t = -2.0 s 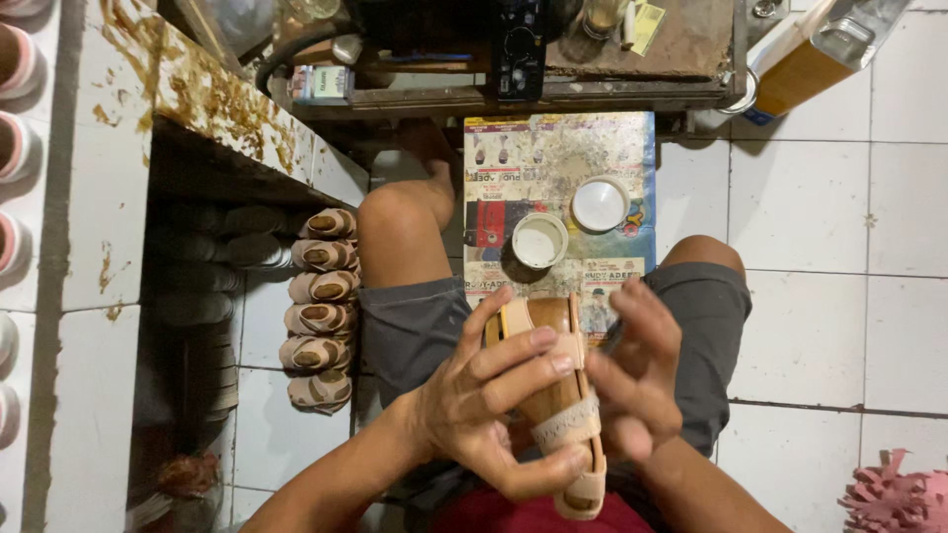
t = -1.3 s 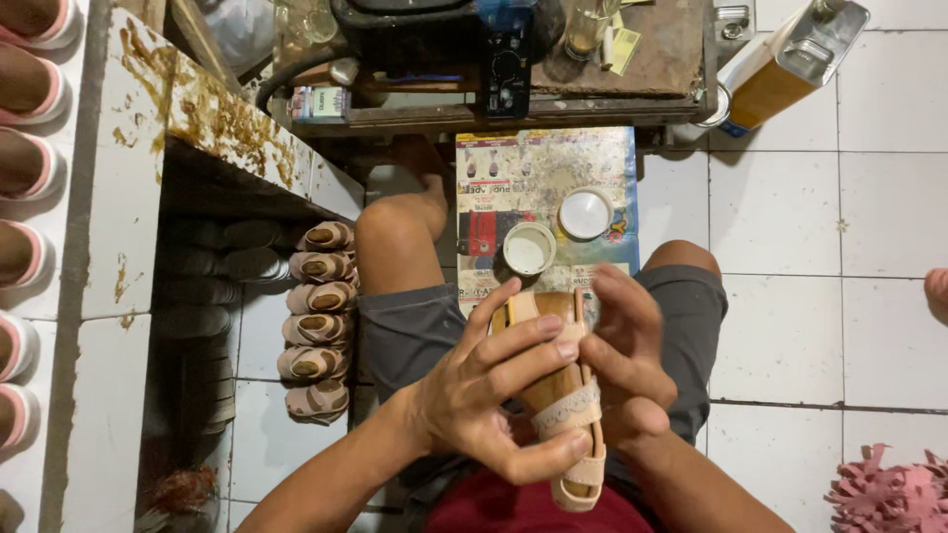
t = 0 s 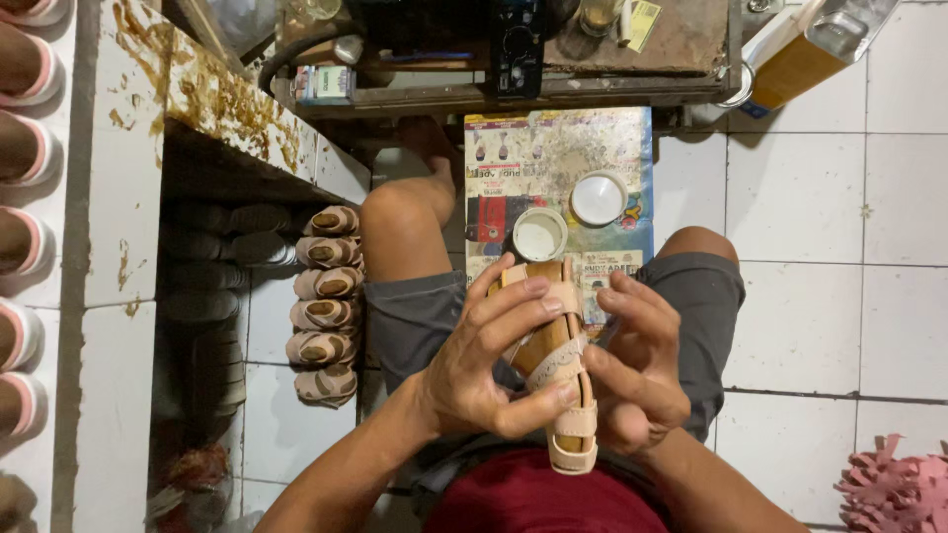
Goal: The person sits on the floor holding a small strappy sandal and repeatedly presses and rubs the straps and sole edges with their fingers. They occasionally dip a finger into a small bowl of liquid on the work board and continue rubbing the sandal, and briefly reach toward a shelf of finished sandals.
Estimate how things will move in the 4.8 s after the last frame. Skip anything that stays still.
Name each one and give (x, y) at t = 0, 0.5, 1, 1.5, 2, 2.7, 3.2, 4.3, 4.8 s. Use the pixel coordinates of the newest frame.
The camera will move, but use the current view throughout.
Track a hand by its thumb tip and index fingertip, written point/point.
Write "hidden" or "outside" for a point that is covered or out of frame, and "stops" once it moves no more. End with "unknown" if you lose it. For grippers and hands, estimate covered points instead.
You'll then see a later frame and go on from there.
beige strappy sandal on a last: (554, 363) (556, 354) (561, 352) (561, 328) (560, 318) (561, 314) (464, 277) (538, 304) (558, 322)
left hand: (569, 384)/(566, 395) (570, 373)/(569, 374) (571, 365)/(570, 369) (572, 353)/(576, 336) (583, 354)/(576, 306) (572, 348)/(568, 291) (494, 308)/(444, 252) (539, 334)/(533, 261) (567, 376)/(558, 269)
right hand: (642, 416)/(581, 344) (665, 446)/(591, 354) (652, 417)/(576, 333) (642, 374)/(572, 319) (641, 357)/(582, 297) (638, 391)/(587, 317) (521, 269)/(527, 231) (629, 380)/(567, 305) (624, 378)/(588, 318)

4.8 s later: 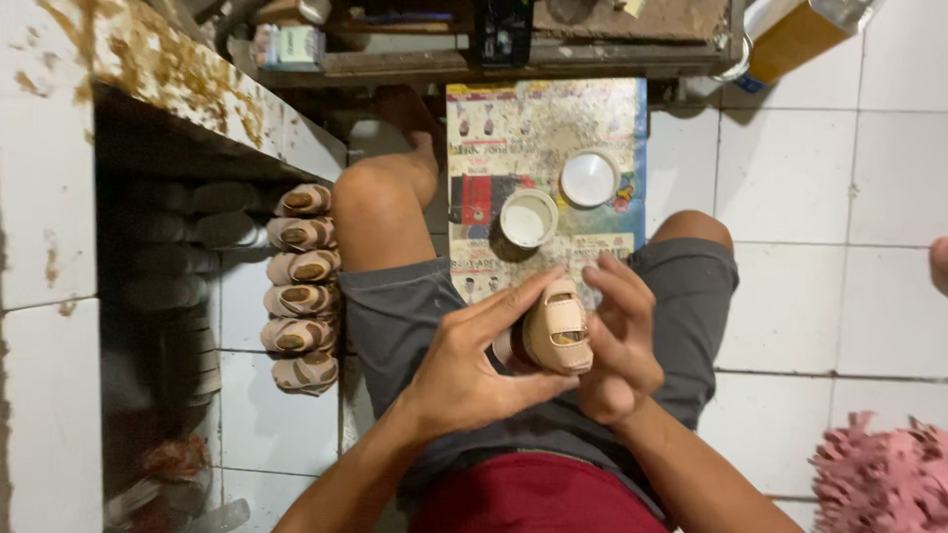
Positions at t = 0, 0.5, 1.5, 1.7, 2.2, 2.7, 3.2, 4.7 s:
beige strappy sandal on a last: (554, 326) (569, 363) (584, 371) (585, 358) (578, 341) (576, 331) (572, 331) (569, 342)
left hand: (564, 385)/(554, 267) (575, 400)/(571, 292) (588, 355)/(603, 327) (593, 336)/(603, 308) (576, 308)/(592, 300) (565, 291)/(581, 297) (565, 292)/(583, 302) (553, 290)/(598, 304)
right hand: (627, 390)/(588, 323) (650, 407)/(602, 322) (692, 462)/(637, 373) (697, 456)/(626, 372) (674, 462)/(611, 378) (664, 452)/(617, 367) (650, 450)/(598, 372) (628, 483)/(591, 402)

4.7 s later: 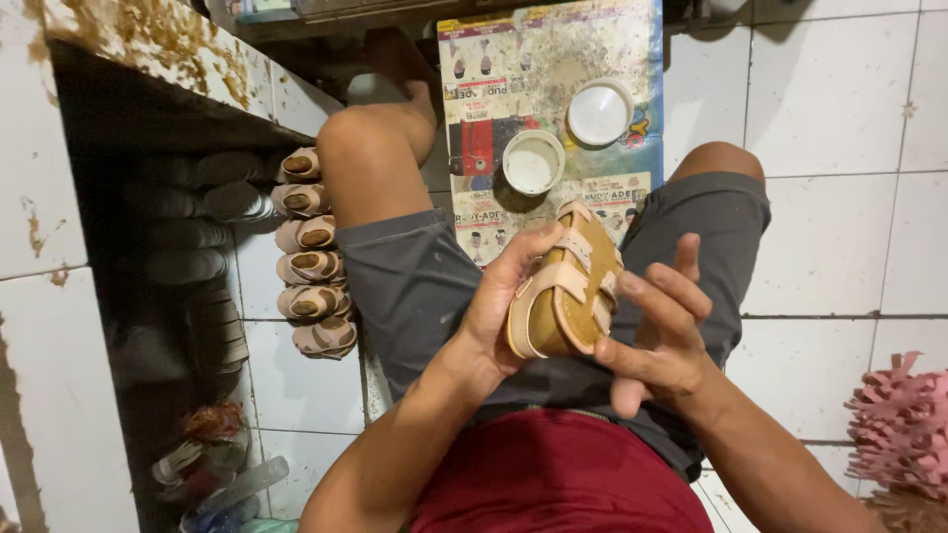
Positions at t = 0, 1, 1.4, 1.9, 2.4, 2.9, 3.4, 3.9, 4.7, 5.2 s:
beige strappy sandal on a last: (566, 284) (535, 266) (449, 251) (492, 235) (522, 253) (536, 280) (534, 297) (548, 309) (567, 310) (572, 307)
left hand: (547, 229)/(599, 243) (521, 253)/(542, 218) (407, 224)/(455, 213) (479, 209)/(508, 195) (517, 232)/(540, 208) (539, 271)/(556, 215) (545, 282)/(568, 249) (554, 284)/(581, 266) (584, 345)/(582, 223) (581, 346)/(573, 211)
right hand: (630, 430)/(589, 346) (608, 348)/(579, 251) (520, 184)/(523, 149) (573, 304)/(521, 245) (619, 342)/(555, 257) (620, 348)/(566, 254) (631, 373)/(569, 277) (633, 332)/(575, 244) (690, 371)/(617, 259) (714, 355)/(631, 250)

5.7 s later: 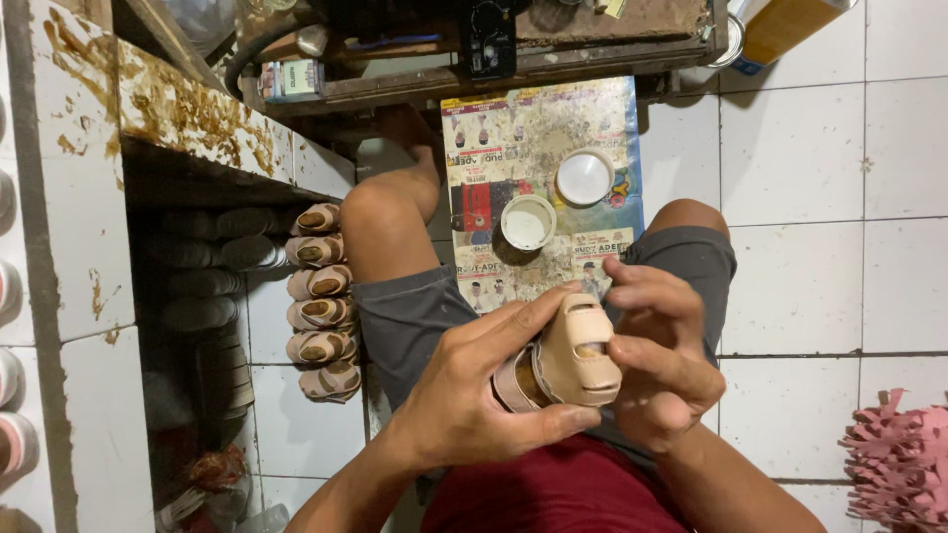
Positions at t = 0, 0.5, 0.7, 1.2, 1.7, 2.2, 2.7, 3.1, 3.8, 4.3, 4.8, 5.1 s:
beige strappy sandal on a last: (563, 355) (570, 353) (570, 352) (478, 320) (527, 313) (547, 329) (553, 340) (561, 345) (571, 342) (428, 298) (482, 298) (509, 292)
left hand: (585, 424)/(566, 287) (580, 411)/(572, 287) (575, 405)/(569, 283) (488, 374)/(452, 257) (535, 363)/(510, 252) (545, 375)/(531, 270) (526, 371)/(551, 293) (543, 368)/(561, 301) (536, 364)/(582, 328) (342, 274)/(430, 242) (417, 254)/(496, 256) (457, 247)/(519, 255)
right hand: (681, 414)/(607, 339) (693, 449)/(620, 352) (673, 412)/(606, 333) (519, 243)/(525, 216) (614, 351)/(542, 292) (659, 409)/(577, 329) (632, 430)/(583, 331) (681, 423)/(595, 349) (692, 393)/(601, 338) (516, 254)/(522, 212) (601, 247)/(553, 255) (529, 387)/(507, 309)

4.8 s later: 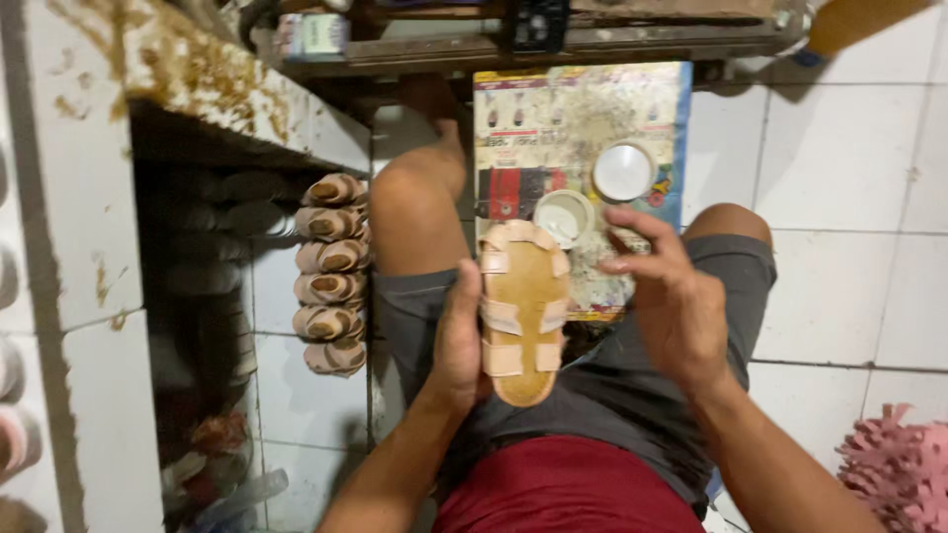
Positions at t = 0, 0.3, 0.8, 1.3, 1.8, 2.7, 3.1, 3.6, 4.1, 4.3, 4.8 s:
beige strappy sandal on a last: (523, 311) (557, 311) (539, 316) (431, 344) outside outside outside hidden hidden hidden hidden
beige strappy sandal on a last: (329, 323) (329, 323) (329, 323) (329, 323) (329, 323) (329, 323) (329, 323) (328, 324) (296, 329) (297, 281) (577, 394)
left hand: (462, 265)/(547, 270) (509, 262)/(573, 272) (492, 265)/(551, 267) (343, 322)/(405, 291) outside/(251, 490) (345, 424)/(355, 407) (283, 334)/(317, 342) (317, 281)/(303, 280) (251, 311)/(267, 280) (289, 302)/(274, 248) (604, 525)/outside
right hand: (679, 281)/(614, 278) (591, 438)/(566, 341) (563, 484)/(535, 347) outside/(482, 404) outside outside (454, 343)/(446, 290) (578, 264)/(589, 230) (548, 249)/(553, 207) (578, 256)/(606, 255) (756, 488)/(587, 331)

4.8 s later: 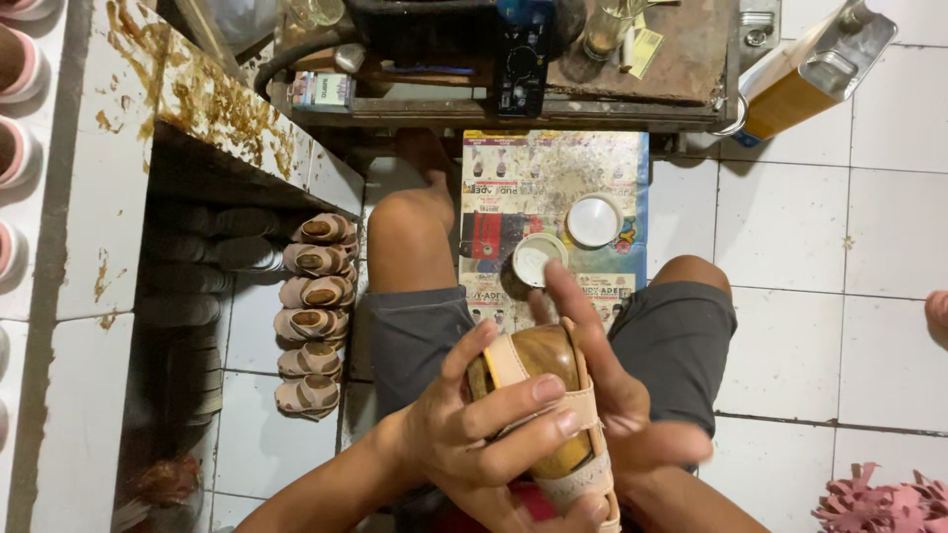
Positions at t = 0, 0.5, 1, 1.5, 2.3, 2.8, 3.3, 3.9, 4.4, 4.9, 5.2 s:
beige strappy sandal on a last: (551, 422) (553, 428) (557, 430) (550, 421) (557, 426) (560, 422) (554, 406) (550, 400) (552, 393) (539, 355) (487, 343)
left hand: (567, 493)/(598, 500) (598, 524)/outside (606, 504)/(603, 516) (600, 479)/(602, 500) (612, 468)/(614, 495) (614, 464)/(620, 490) (606, 451)/(609, 468) (597, 431)/(600, 451) (592, 425)/(593, 439) (567, 363)/(570, 372) (514, 335)/(492, 312)
right hand: (694, 438)/(552, 311) (625, 454)/(610, 388) (677, 515)/(623, 429) (671, 493)/(604, 397) (706, 501)/(626, 393) (701, 512)/(622, 408) (692, 505)/(616, 413) (706, 528)/(618, 427) (697, 499)/(613, 404) (702, 427)/(610, 387) (529, 279)/(540, 236)

